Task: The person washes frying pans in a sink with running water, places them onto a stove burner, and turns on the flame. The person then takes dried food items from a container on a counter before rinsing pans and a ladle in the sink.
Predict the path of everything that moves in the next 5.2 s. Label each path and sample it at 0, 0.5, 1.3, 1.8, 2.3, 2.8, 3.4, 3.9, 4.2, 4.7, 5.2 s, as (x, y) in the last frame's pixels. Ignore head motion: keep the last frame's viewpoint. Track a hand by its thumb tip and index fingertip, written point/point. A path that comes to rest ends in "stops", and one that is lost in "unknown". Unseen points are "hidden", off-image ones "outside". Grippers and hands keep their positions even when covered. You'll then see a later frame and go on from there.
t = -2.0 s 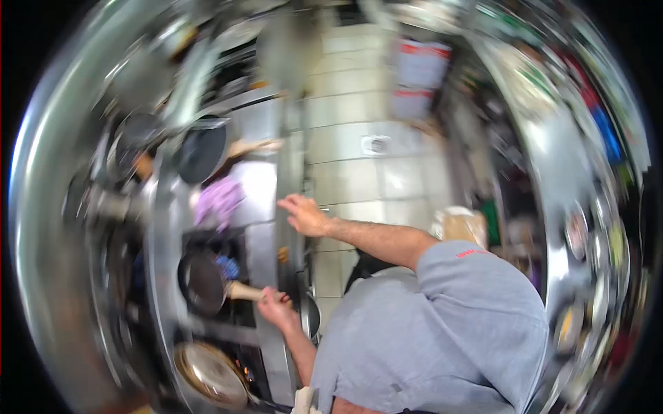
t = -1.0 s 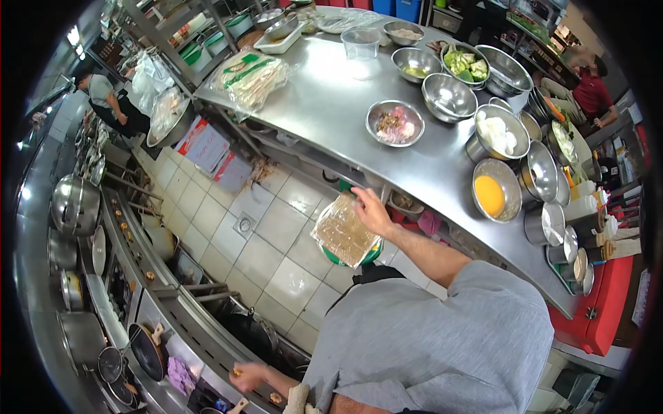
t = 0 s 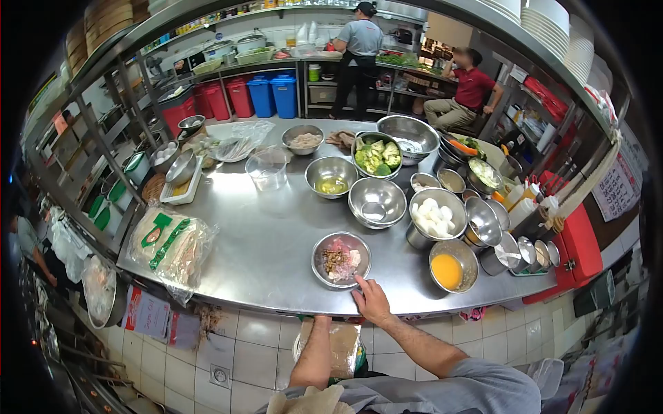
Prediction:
round plastic container of dried seaweed: hidden hidden (298, 370) (290, 299) (283, 298) (284, 291) (286, 285) stops
clear round plastic lid: hidden hidden (298, 366) (288, 299) (280, 297) (269, 262) (285, 238) stops
clump of black dried seaweed: hidden hidden hidden hidden hidden hidden hidden (283, 252) (288, 269) (289, 263) (289, 250)
left hand: (317, 286)/(318, 279) (308, 305)/(303, 300) (283, 385)/(279, 382) (280, 330)/(269, 323) (290, 332)/(262, 294) (287, 319)/(264, 295) (284, 319)/(267, 304) (279, 315)/(269, 299) (273, 296)/(269, 280) (271, 281)/(269, 272) (269, 276)/(265, 272)
right hand: (355, 294)/(359, 277) (356, 293)/(359, 282) (361, 298)/(365, 285) (299, 274)/(301, 269) (293, 273)/(294, 271) (290, 244)/(289, 241) (280, 280)/(275, 271) (297, 261)/(290, 257) (301, 284)/(294, 277) (299, 278)/(297, 272) (290, 275)/(289, 259)

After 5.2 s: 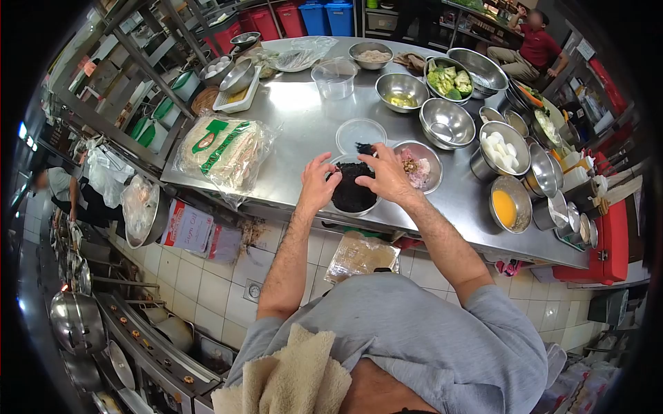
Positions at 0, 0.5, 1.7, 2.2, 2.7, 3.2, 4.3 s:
clump of black dried seaweed: (365, 149) (357, 155) (319, 353) outside hidden hidden hidden
left hand: (338, 176)/(334, 172) (347, 185)/(338, 165) (326, 361)/(313, 358) outside unknown
right hand: (363, 175)/(364, 158) (361, 163)/(363, 160) (324, 348)/(308, 341) outside outside (279, 410)/(280, 408) (289, 409)/(288, 406)

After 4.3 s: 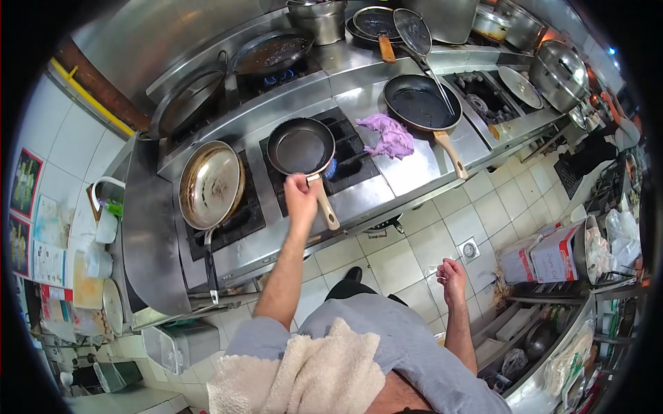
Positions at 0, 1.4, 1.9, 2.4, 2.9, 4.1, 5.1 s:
large stained steel frying pan: (211, 185) (216, 183) (207, 191) (211, 191) (209, 189) (89, 221) (201, 198)
left hand: (317, 181)/(305, 180) (213, 251)/(207, 256) (235, 265)/(232, 267) (241, 273)/(238, 275) (217, 267)/(220, 268) (124, 282)/(125, 277) (232, 283)/(247, 287)
right hand: (446, 263)/(444, 260) (409, 296)/(408, 294) (380, 280)/(380, 277) (369, 292)/(370, 289) (294, 282)/(297, 277) (326, 280)/(327, 276) (371, 300)/(371, 299)

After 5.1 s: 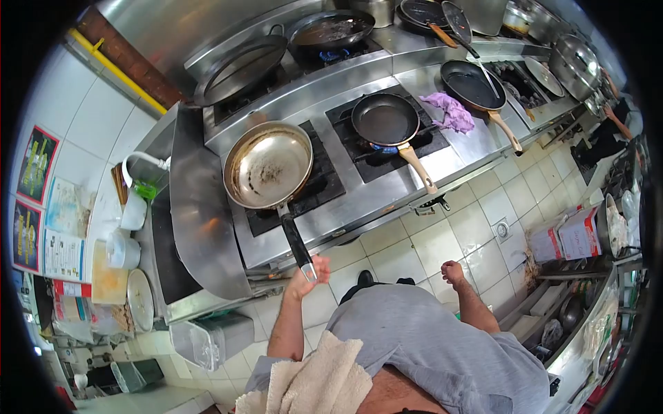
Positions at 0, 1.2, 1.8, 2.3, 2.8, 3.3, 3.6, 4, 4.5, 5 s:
long-handled metal ladle: hidden hidden hidden (187, 249) (187, 249) (187, 249) (187, 249) (168, 236) (159, 191) (174, 208)
left hand: (310, 255)/(325, 259) (287, 257)/(291, 254) (312, 324)/(306, 325) (253, 373)/(253, 372) (220, 366)/(221, 365) (161, 336)/(161, 335) (156, 322)/(156, 319) (163, 299)/(160, 291) (165, 269)/(165, 269) (163, 279)/(161, 277)
right hand: (442, 268)/(441, 266) (437, 239)/(437, 237) (370, 268)/(369, 265) (209, 347)/(207, 341) (192, 272)/(196, 270) (207, 265)/(214, 257) (216, 262)/(221, 255) (178, 262)/(185, 260) (141, 223)/(146, 226) (165, 158)/(175, 157)

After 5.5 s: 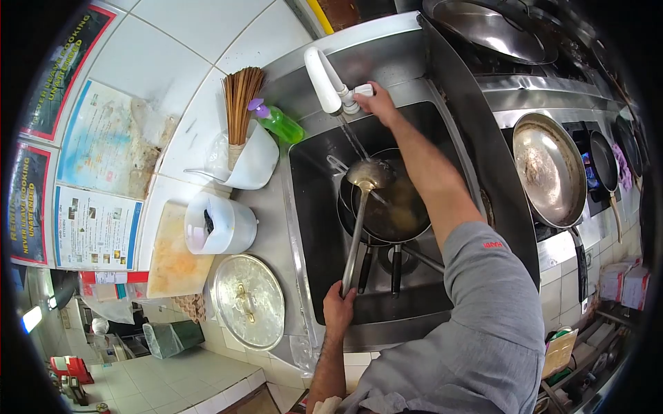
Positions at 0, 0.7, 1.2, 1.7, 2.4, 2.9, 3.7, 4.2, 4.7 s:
long-handled metal ladle: (369, 174) (352, 169) (344, 167) (378, 177) (372, 164) (364, 151) (353, 184) (366, 177) (378, 177)
left hand: (354, 289)/(343, 281) (357, 291)/(348, 286) (349, 288)/(340, 281) (348, 294)/(339, 284) (363, 298)/(356, 295) (366, 292)/(359, 288) (351, 312)/(343, 301) (351, 322)/(343, 309) (350, 320)/(343, 304)
right hand: (354, 96)/(363, 85) (370, 153)/(373, 155) (361, 161)/(368, 162) (351, 166)/(356, 165) (375, 183)/(375, 179) (358, 168)/(358, 173) (361, 179)/(342, 168) (361, 162)/(361, 152) (366, 167)/(360, 160)

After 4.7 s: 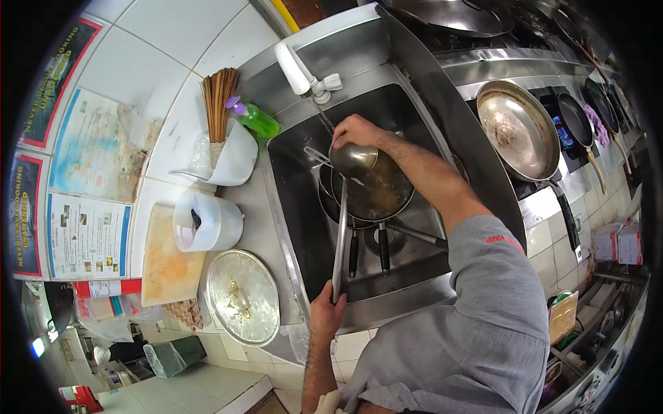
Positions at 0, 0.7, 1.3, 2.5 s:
long-handled metal ladle: (353, 156) (337, 136) (347, 163) (331, 144)
left hand: (343, 296)/(334, 281) (359, 263)/(357, 262) (357, 305)/(354, 299) (356, 275)/(354, 268)
right hand: (340, 146)/(334, 142) (332, 202)/(335, 211) (336, 139)/(339, 138) (340, 138)/(346, 142)

